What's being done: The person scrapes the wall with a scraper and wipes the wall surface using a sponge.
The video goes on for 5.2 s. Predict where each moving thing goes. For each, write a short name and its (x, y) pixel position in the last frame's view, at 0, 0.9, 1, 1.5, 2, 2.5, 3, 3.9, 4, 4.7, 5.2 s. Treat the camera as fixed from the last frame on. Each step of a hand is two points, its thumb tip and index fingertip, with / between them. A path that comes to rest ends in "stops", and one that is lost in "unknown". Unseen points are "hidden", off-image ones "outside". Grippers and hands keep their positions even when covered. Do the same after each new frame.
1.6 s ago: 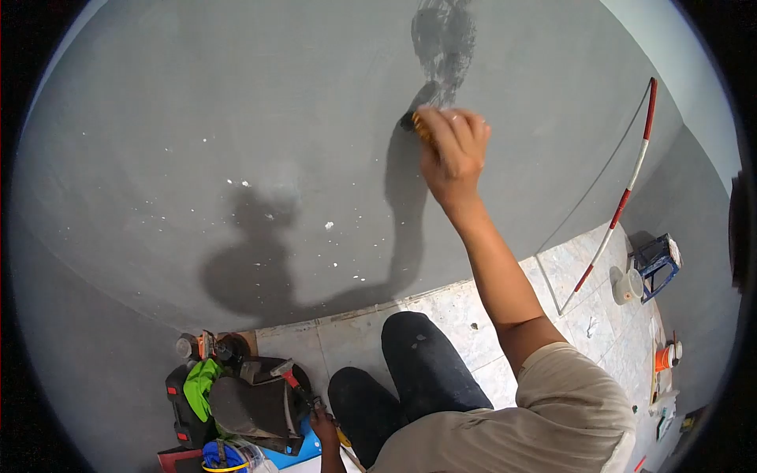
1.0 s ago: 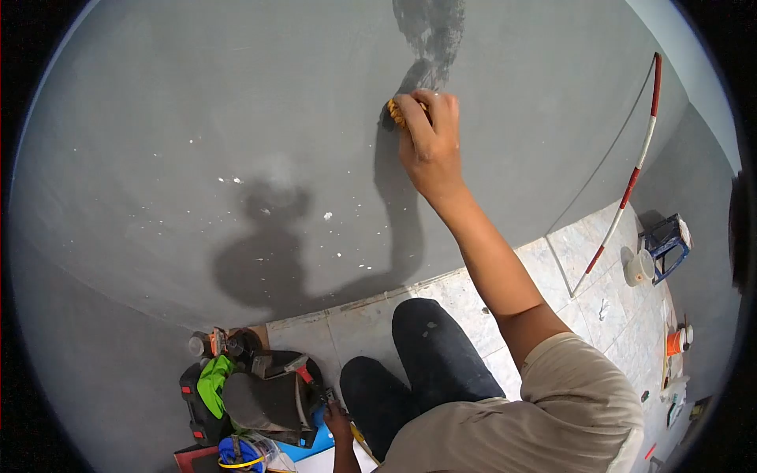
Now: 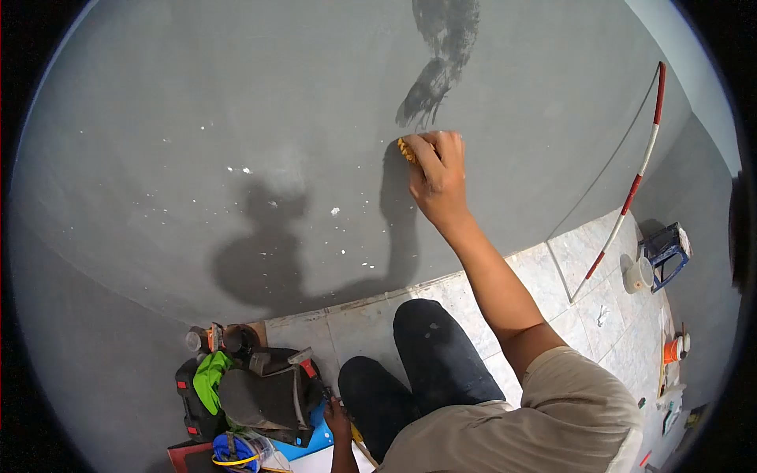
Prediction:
yellow sponge cloth: (408, 150) (406, 153) (408, 151) (418, 156) (419, 157) (387, 161) (394, 160) (448, 179) (447, 184) (426, 184) (432, 190)
red and black long-handled scraper: (321, 383) (321, 387) (322, 385) (328, 379) (321, 370) (333, 368) (330, 366) (326, 360) stops
left hand: (331, 398)/(341, 402) (332, 401)/(340, 406) (334, 401)/(341, 406) (342, 393)/(348, 397) (332, 384)/(335, 389) (343, 384)/(342, 389) (344, 385)/(339, 388) (349, 386)/(329, 383) (346, 389)/(326, 384) (345, 391)/(317, 383) (347, 387)/(324, 382)
right hand: (420, 159)/(408, 136) (419, 163)/(407, 143) (421, 162)/(409, 142) (425, 168)/(416, 151) (423, 168)/(417, 146) (395, 171)/(383, 149) (405, 168)/(391, 148) (447, 186)/(446, 168) (448, 188)/(447, 171) (424, 191)/(421, 172) (432, 196)/(428, 179)

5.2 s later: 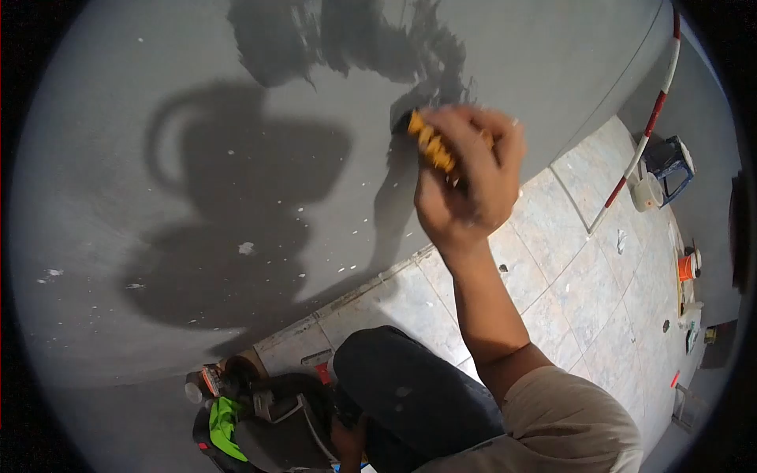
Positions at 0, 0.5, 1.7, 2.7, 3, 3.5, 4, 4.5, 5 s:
yellow sponge cloth: (436, 147) (413, 177) (404, 206) (406, 202) (400, 197) (377, 203) (369, 197) (362, 187) (332, 185)
right hand: (436, 159)/(425, 125) (420, 181)/(405, 152) (405, 211)/(399, 189) (401, 207)/(398, 188) (403, 208)/(396, 181) (386, 215)/(370, 185) (381, 207)/(359, 176) (385, 194)/(352, 164) (358, 178)/(308, 159)

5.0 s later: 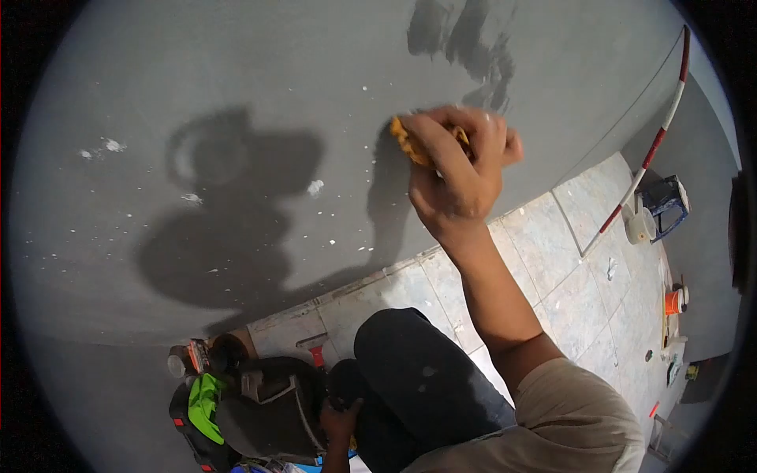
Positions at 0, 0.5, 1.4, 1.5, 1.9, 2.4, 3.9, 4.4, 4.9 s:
yellow sponge cloth: (415, 141) (401, 130) (404, 128) (389, 63) outside (447, 202) (111, 174) (90, 176) (92, 175)
red and black long-handled scraper: (322, 369) (322, 371) (323, 372) (323, 371) (324, 372) (322, 373) (381, 341) stops
left hand: (361, 401)/(339, 400) (361, 399)/(339, 398) (362, 402)/(336, 395) (364, 402)/(338, 394) (365, 401)/(343, 397) (360, 397)/(338, 396) (407, 358)/(389, 360) stops
right hand: (430, 143)/(410, 114) (415, 130)/(378, 103) (410, 120)/(382, 95) (413, 66)/(375, 33) (420, 11)/outside (439, 184)/(441, 167) (142, 164)/(83, 177) (117, 166)/(67, 182) (120, 170)/(71, 183)

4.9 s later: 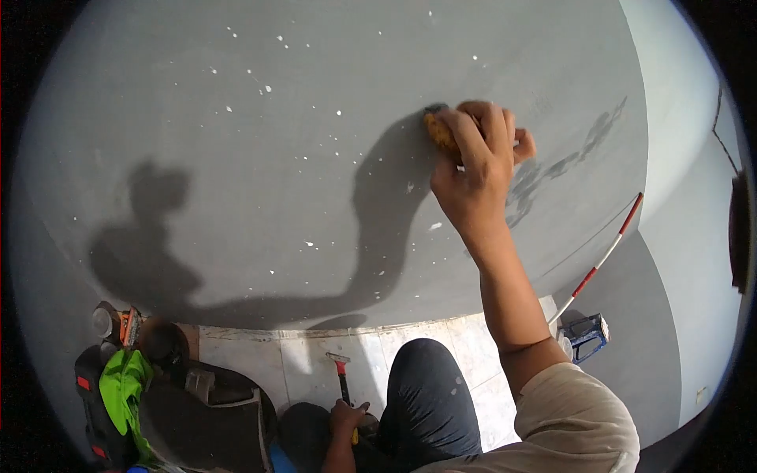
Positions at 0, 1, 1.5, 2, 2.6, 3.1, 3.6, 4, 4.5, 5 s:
yellow sponge cloth: (444, 134) (471, 162) (459, 146) (457, 152) (444, 126) (455, 133) (463, 141) (534, 217) (408, 273) (456, 150)
right hand: (456, 152)/(442, 122) (465, 166)/(472, 146) (453, 149)/(461, 128) (453, 154)/(460, 131) (438, 136)/(438, 113) (448, 136)/(447, 112) (455, 138)/(460, 116) (529, 204)/(541, 199) (427, 266)/(409, 248) (454, 170)/(448, 139)

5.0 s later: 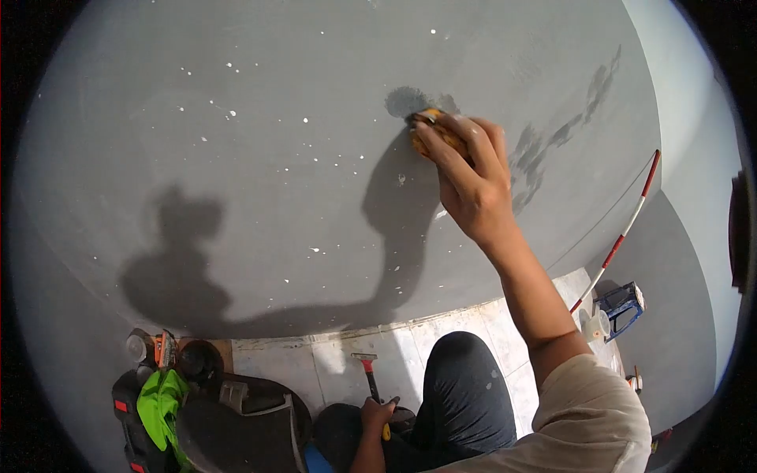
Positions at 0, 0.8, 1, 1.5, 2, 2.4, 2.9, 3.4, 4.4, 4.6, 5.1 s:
yellow sponge cloth: (435, 134) (468, 50) (462, 51) (457, 37) (459, 38) outside outside outside (440, 58) (435, 23) (436, 206)
right hand: (440, 155)/(421, 124) (476, 83)/(460, 42) (468, 74)/(446, 43) (458, 53)/(439, 25) (453, 52)/(437, 23) (474, 12)/outside (400, 6)/outside (399, 23)/outside (464, 65)/(433, 40) (462, 39)/(433, 11) (458, 235)/(438, 209)

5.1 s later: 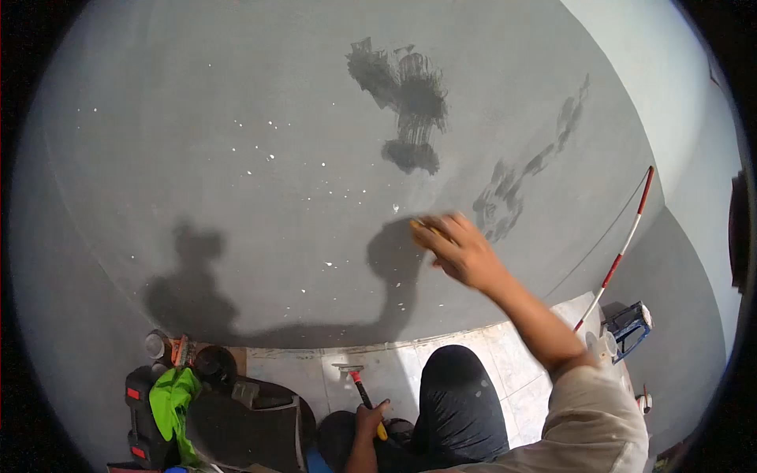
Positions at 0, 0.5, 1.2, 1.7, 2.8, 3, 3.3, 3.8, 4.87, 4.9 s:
yellow sponge cloth: (419, 227) (487, 277) (473, 255) (465, 241) (461, 242) (458, 243) (452, 253) (462, 233) (433, 252) (431, 247)
red and black long-handled scraper: (362, 391) (363, 390) (378, 391) (364, 391) (358, 399) (359, 399) (362, 400) (363, 403) stops
left hand: (388, 401)/(377, 409) (387, 400)/(376, 401) (396, 402)/(399, 412) (385, 404)/(383, 412) (382, 414)/(378, 421) (385, 414)/(380, 422) (387, 417)/(381, 424) (388, 420)/(379, 427) (394, 421)/(382, 430) (394, 422)/(382, 430)
right hand: (437, 250)/(419, 229) (487, 288)/(496, 264) (476, 262)/(476, 247) (467, 246)/(472, 233) (463, 244)/(466, 231) (462, 247)/(466, 235) (457, 256)/(459, 245) (463, 240)/(469, 228) (438, 250)/(438, 241) (438, 247)/(439, 237)

